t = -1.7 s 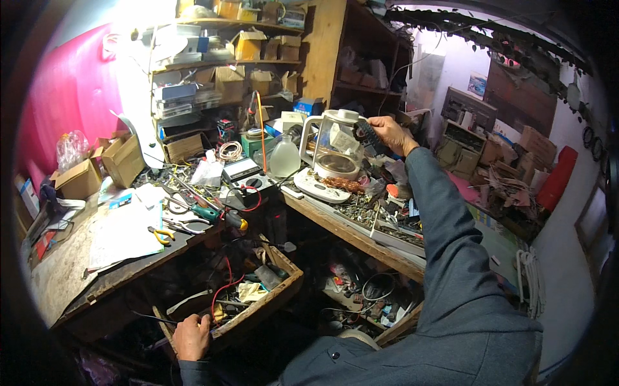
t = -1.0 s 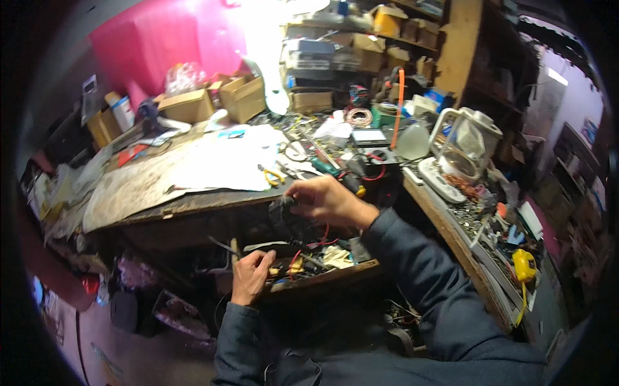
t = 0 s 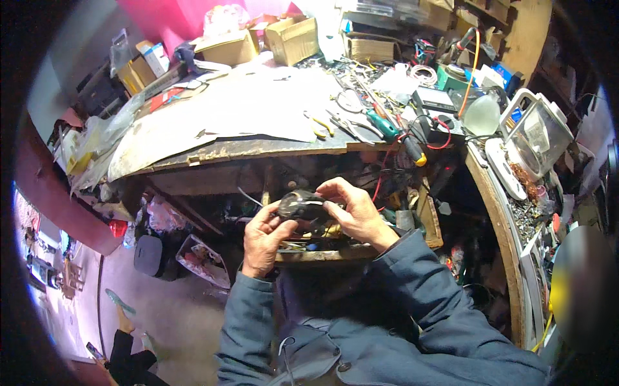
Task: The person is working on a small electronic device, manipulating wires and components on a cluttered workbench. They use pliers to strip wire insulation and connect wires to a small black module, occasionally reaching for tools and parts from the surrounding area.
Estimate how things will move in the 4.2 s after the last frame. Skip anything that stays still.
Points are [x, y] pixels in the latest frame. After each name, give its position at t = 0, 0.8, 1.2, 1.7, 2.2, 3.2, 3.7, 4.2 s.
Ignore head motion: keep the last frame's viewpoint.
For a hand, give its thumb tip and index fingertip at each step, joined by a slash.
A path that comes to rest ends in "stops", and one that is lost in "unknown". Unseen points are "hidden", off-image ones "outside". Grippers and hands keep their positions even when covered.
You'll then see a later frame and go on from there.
left hand: [292, 222]/[288, 200] [281, 208]/[302, 211] [284, 216]/[307, 231] [283, 217]/[306, 231] [290, 216]/[306, 225] [300, 224]/[299, 210] [301, 225]/[300, 207] [302, 229]/[303, 207]
right hand: [325, 204]/[321, 192] [335, 191]/[335, 180] [343, 182]/[342, 184] [339, 189]/[340, 180] [338, 192]/[339, 173] [341, 183]/[329, 181] [338, 185]/[326, 185] [338, 197]/[324, 175]

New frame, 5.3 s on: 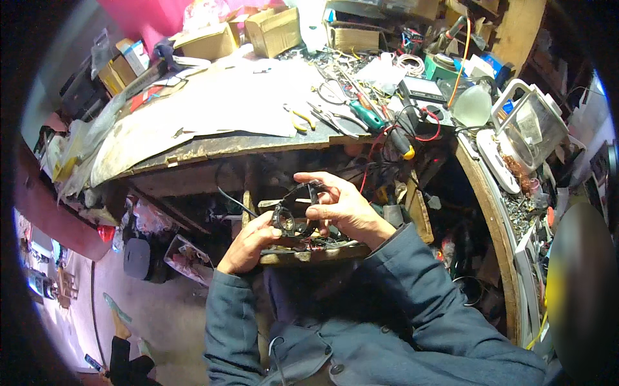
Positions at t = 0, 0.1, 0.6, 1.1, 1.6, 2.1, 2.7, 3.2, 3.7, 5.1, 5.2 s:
black wristwatch: [295, 210] [295, 208] [298, 213] [288, 208] [285, 206] [286, 204] hidden hidden [286, 207] [331, 223] [327, 231]
left hand: [278, 231]/[294, 214] [276, 229]/[293, 214] [280, 230]/[297, 211] [283, 229]/[276, 226] [274, 214]/[274, 210] [285, 209]/[283, 208] [274, 214]/[272, 211] [275, 219]/[271, 210] [288, 206]/[289, 201] [335, 245]/[327, 226] [336, 252]/[327, 236]
right hand: [307, 213]/[300, 179] [311, 211]/[302, 175] [307, 206]/[300, 190] [294, 193]/[288, 191] [291, 195]/[279, 188] [296, 191]/[279, 190] [285, 208]/[269, 201] [283, 212]/[269, 204] [295, 207]/[290, 196] [346, 231]/[336, 209] [338, 246]/[328, 229]

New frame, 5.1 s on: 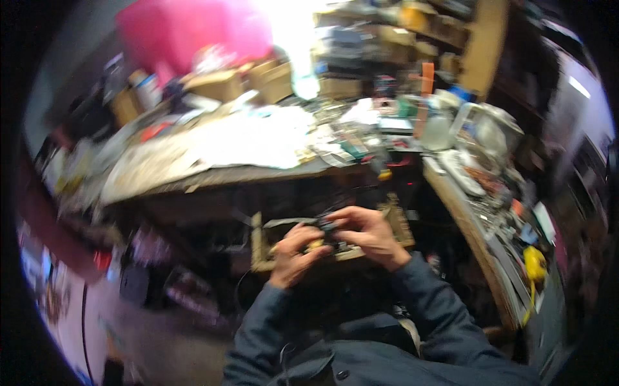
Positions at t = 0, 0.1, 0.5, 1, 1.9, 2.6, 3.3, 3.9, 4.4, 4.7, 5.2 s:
black wristwatch: [324, 232] [321, 237] [289, 239] [204, 264] hidden hidden hidden hidden hidden hidden hidden
left hand: [328, 251]/[321, 237] [330, 256]/[321, 243] [303, 266]/[298, 256] [213, 266]/[212, 269] [244, 265]/[238, 259] [263, 233]/[264, 230] [311, 247]/[309, 246] [316, 247]/[314, 243] [312, 246]/[308, 244] stops
right hand: [336, 235]/[327, 218] [331, 247]/[322, 234] [309, 253]/[302, 246] [288, 277]/[296, 264] [293, 279]/[297, 273] [270, 266]/[273, 262] [331, 274]/[331, 250] [322, 282]/[324, 253] [322, 275]/[322, 250] [346, 289]/[345, 275] [521, 176]/[524, 162]

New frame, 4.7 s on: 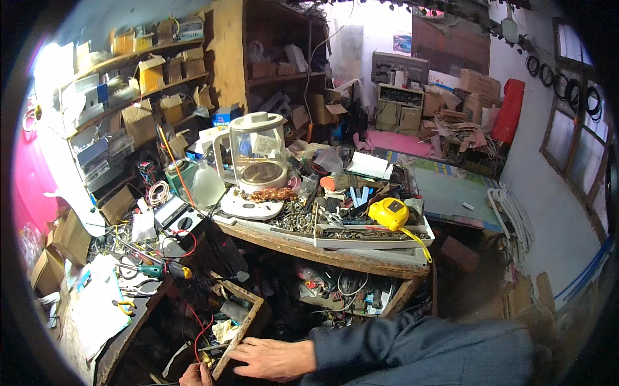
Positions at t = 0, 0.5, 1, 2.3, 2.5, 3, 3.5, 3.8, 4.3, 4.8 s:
black and blue phone screen panel: hidden hidden hidden [329, 134] [319, 130] [111, 280] [93, 335] [89, 356] stops
left hand: [203, 364]/[202, 364] [204, 363]/[202, 364] [205, 364]/[204, 364] [205, 362]/[204, 363] [201, 365]/[200, 365] [208, 364]/[208, 367] [205, 370]/[204, 376] [202, 376]/[200, 380] [193, 368]/[189, 366] [201, 361]/[200, 369]
right hand: [258, 376]/[245, 369] [314, 158]/[313, 140] [349, 171]/[344, 164] [343, 126]/[341, 120] [331, 106]/[330, 98] [130, 239]/[111, 235] [85, 348]/[84, 345] [118, 382]/[119, 379] [196, 378]/[191, 370] [223, 365]/[223, 360]

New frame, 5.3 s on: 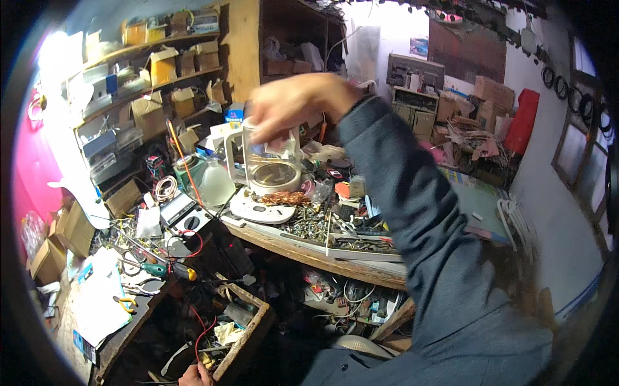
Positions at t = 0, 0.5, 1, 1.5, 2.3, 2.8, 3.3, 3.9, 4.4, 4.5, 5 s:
small round metal-rimmed disc: hidden hidden [355, 148] [349, 143] [416, 154] [407, 160] [406, 150] [381, 153] [358, 156] [356, 158] [350, 163]
right hand: [249, 146]/[268, 146] [327, 163]/[339, 154] [357, 139]/[353, 135] [355, 137]/[352, 130] [422, 140]/[426, 141] [413, 155]/[413, 155] [412, 145]/[412, 143] [367, 144]/[365, 143] [362, 156]/[362, 151] [362, 152]/[363, 148] [364, 162]/[361, 158]

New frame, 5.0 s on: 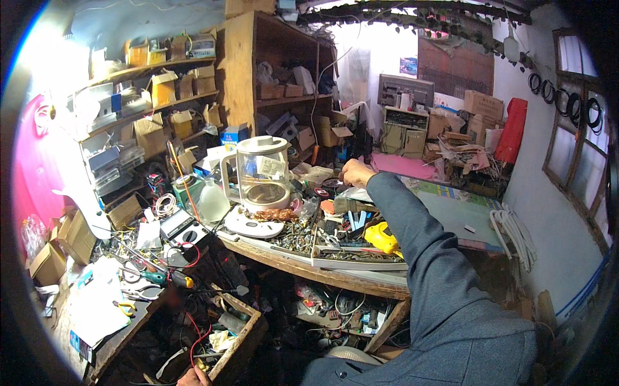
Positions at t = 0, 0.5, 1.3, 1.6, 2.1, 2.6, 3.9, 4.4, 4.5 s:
right hand: [346, 182]/[343, 179] [343, 178]/[339, 176] [297, 189]/[290, 178] [300, 181]/[300, 172] [304, 180]/[300, 168] [305, 189]/[297, 177] [321, 183]/[321, 184] [315, 188]/[312, 181] [311, 194]/[306, 188]

